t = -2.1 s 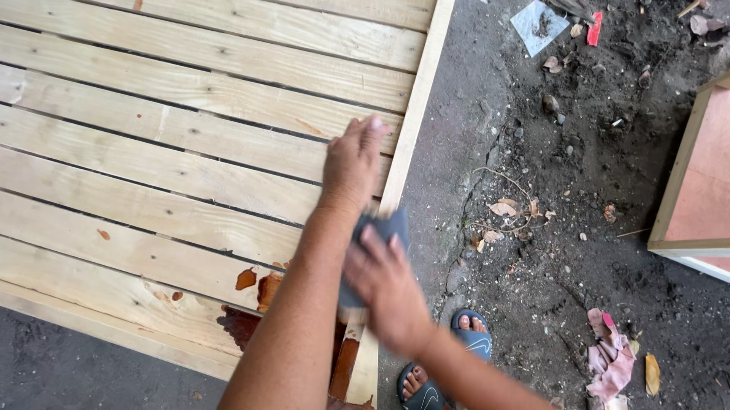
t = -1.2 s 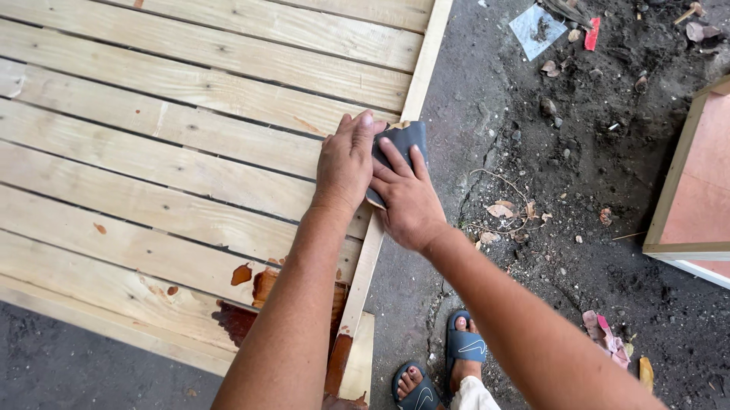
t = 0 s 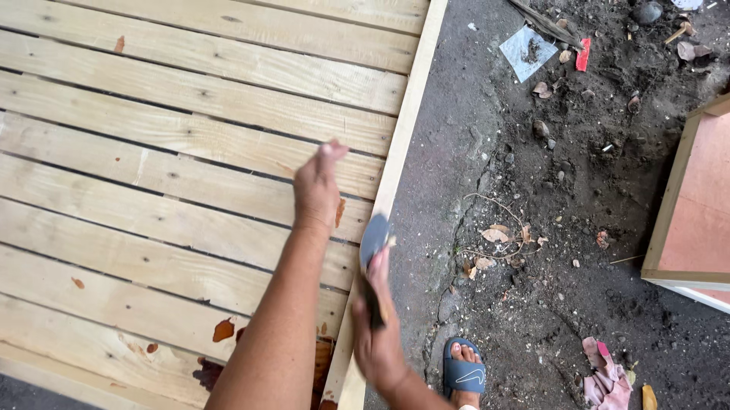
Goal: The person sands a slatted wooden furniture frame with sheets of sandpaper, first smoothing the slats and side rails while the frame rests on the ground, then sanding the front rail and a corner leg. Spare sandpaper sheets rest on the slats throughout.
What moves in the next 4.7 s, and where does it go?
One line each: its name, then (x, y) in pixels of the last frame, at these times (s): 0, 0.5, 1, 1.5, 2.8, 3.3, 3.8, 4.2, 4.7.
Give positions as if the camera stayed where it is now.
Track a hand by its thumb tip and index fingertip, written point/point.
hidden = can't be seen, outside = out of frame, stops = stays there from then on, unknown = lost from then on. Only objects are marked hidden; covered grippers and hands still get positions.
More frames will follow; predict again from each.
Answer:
dark gray sandpaper sheet: (375, 264) (376, 317) (382, 293) (379, 299) (393, 266) (400, 191) (422, 142) (427, 133) (428, 143)
left hand: (323, 140)/(346, 146) (368, 179)/(361, 147) (378, 167)/(365, 138) (378, 162)/(365, 131) (373, 193)/(360, 164) (372, 207)/(362, 176) (377, 215)/(371, 184) (381, 224)/(375, 192) (368, 154)/(350, 121)
right hand: (355, 280)/(375, 232) (358, 308)/(372, 271) (375, 275)/(379, 255) (377, 281)/(359, 283) (387, 252)/(375, 247) (388, 207)/(403, 180) (404, 192)/(387, 142) (422, 157)/(392, 147) (437, 170)/(405, 151)

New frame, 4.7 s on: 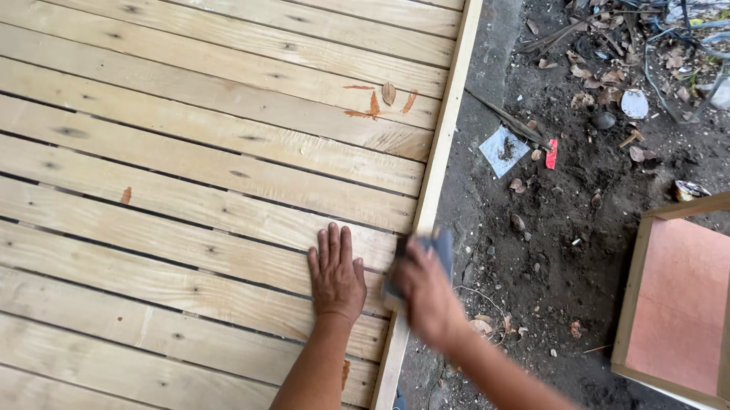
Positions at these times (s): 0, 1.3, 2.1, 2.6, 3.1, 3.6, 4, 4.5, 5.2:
dark gray sandpaper sheet: (420, 262) (437, 220) (442, 209) (444, 219) (435, 246) (438, 229) (434, 236) (446, 202) (450, 182)
left hand: (361, 259)/(344, 226) (366, 261)/(350, 230) (370, 262)/(354, 231) (371, 262)/(356, 230) (372, 261)/(357, 230) stops
right hand: (429, 290)/(398, 267) (433, 260)/(407, 243) (436, 251)/(410, 243) (445, 253)/(414, 245) (432, 269)/(410, 264) (440, 257)/(413, 252) (439, 266)/(409, 262) (446, 238)/(419, 236) (448, 203)/(425, 187)

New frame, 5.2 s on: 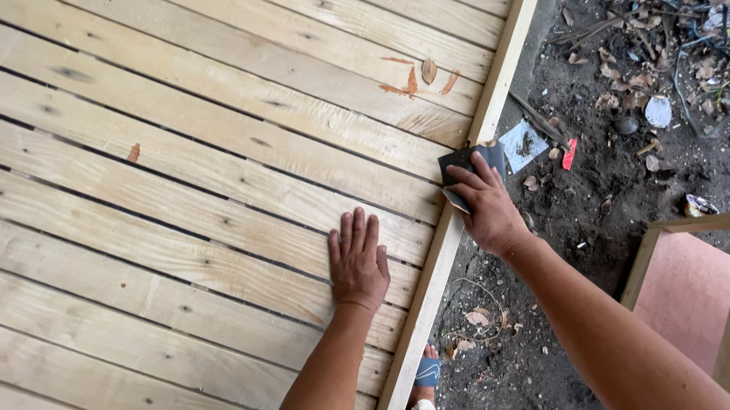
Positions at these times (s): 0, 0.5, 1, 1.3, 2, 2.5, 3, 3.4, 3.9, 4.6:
dark gray sandpaper sheet: (472, 173) (469, 161) (441, 235) (419, 229) (421, 194) (437, 202) (422, 237) (408, 247) (409, 247) (413, 286)
left hand: (386, 245)/(375, 215) (416, 254)/(428, 249) (361, 204)/(374, 196) (360, 175)/(374, 159) (404, 171)/(401, 142) (400, 180)/(397, 147) (402, 173)/(396, 143) (401, 171)/(398, 139) (405, 169)/(401, 135) (404, 179)/(401, 146)
right hand: (467, 194)/(445, 176) (451, 198)/(438, 179) (413, 258)/(410, 221) (405, 269)/(405, 218) (407, 231)/(433, 183) (433, 210)/(437, 188) (421, 230)/(413, 222) (409, 241)/(386, 246) (412, 239)/(391, 245) (412, 276)/(409, 255)

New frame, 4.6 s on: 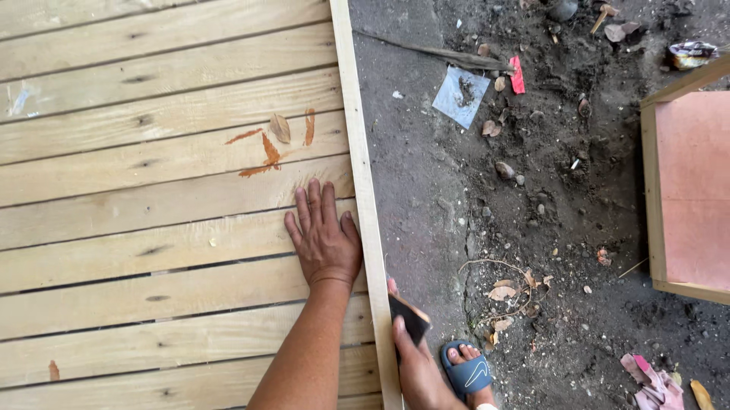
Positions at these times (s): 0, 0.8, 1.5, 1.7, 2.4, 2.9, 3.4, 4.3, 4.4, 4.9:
dark gray sandpaper sheet: (407, 319) (375, 200) (381, 247) (369, 132) (404, 206) (401, 235) (402, 249) (399, 220) (402, 239) (399, 187)
small tan dry leaf: (279, 128) (279, 128) (279, 128) (279, 128) (279, 128) (290, 141) (448, 100) (421, 70) stops
left hand: (347, 215)/(327, 184) (349, 219)/(328, 188) (353, 236)/(331, 205) (355, 237)/(336, 205) (357, 174)/(340, 137) (329, 172)/(298, 151) (337, 112)/(321, 81) (344, 162)/(304, 133) stops
right hand: (399, 313)/(392, 284) (372, 220)/(383, 178) (369, 251)/(371, 210) (362, 149)/(362, 118) (392, 220)/(386, 197) (391, 221)/(384, 207) (395, 241)/(385, 238) (397, 212)/(371, 227) (393, 216)/(368, 229) (390, 175)/(382, 181)

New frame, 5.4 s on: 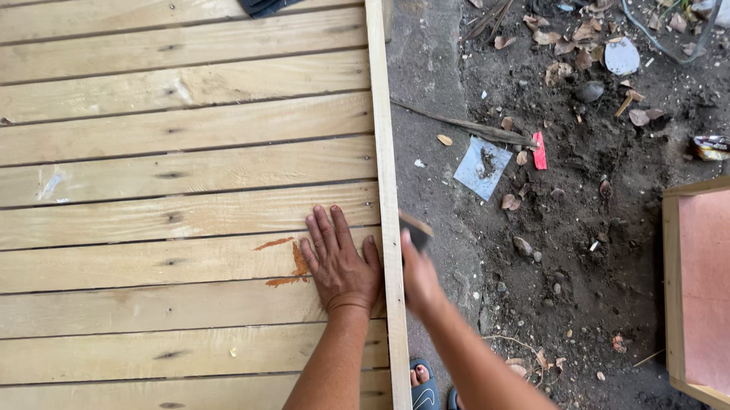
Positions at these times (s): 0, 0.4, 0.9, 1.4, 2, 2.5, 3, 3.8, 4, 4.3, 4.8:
dark gray sandpaper sheet: (414, 233) (405, 307) (390, 261) (399, 321) (400, 321) (405, 302) (414, 320) (412, 259) (413, 368) (410, 264) (413, 322)
left hand: (369, 236)/(330, 206) (367, 236)/(330, 205) (354, 231)/(337, 199) (334, 248)/(343, 213) (334, 248)/(337, 213) (342, 245)/(343, 209) (346, 240)/(333, 209) (338, 282)/(330, 250) (339, 285)/(328, 252) (336, 282)/(327, 246) (340, 286)/(330, 251)
right hand: (407, 233)/(391, 250) (398, 322)/(406, 279) (371, 306)/(367, 255) (389, 365)/(369, 309) (397, 379)/(362, 317) (398, 358)/(365, 297) (408, 368)/(388, 311) (405, 315)/(391, 286) (411, 393)/(380, 353) (412, 310)/(394, 269) (415, 367)/(397, 326)

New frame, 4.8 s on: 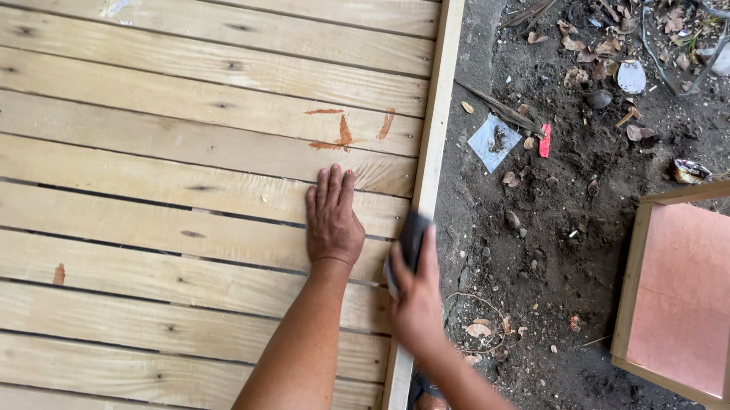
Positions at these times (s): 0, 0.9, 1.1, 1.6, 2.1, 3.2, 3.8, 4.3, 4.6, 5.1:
dark gray sandpaper sheet: (411, 248) (425, 83) (434, 35) (427, 88) (425, 131) (432, 59) (433, 8) (432, 81) (439, 115) (424, 148)
left hand: (348, 206)/(348, 171) (379, 144)/(362, 111) (378, 152)/(361, 121) (377, 169)/(360, 137) (384, 90)/(366, 51) (385, 71)/(372, 40) (379, 79)/(366, 49) (371, 74)/(358, 43) (369, 63)/(355, 33) (368, 55)/(354, 25)
right hand: (403, 290)/(396, 248) (415, 122)/(408, 85) (422, 75)/(416, 38) (416, 133)/(414, 87) (418, 173)/(410, 125) (425, 98)/(417, 58) (417, 42)/(421, 4) (425, 89)/(438, 73) (436, 101)/(428, 104) (420, 133)/(406, 141)

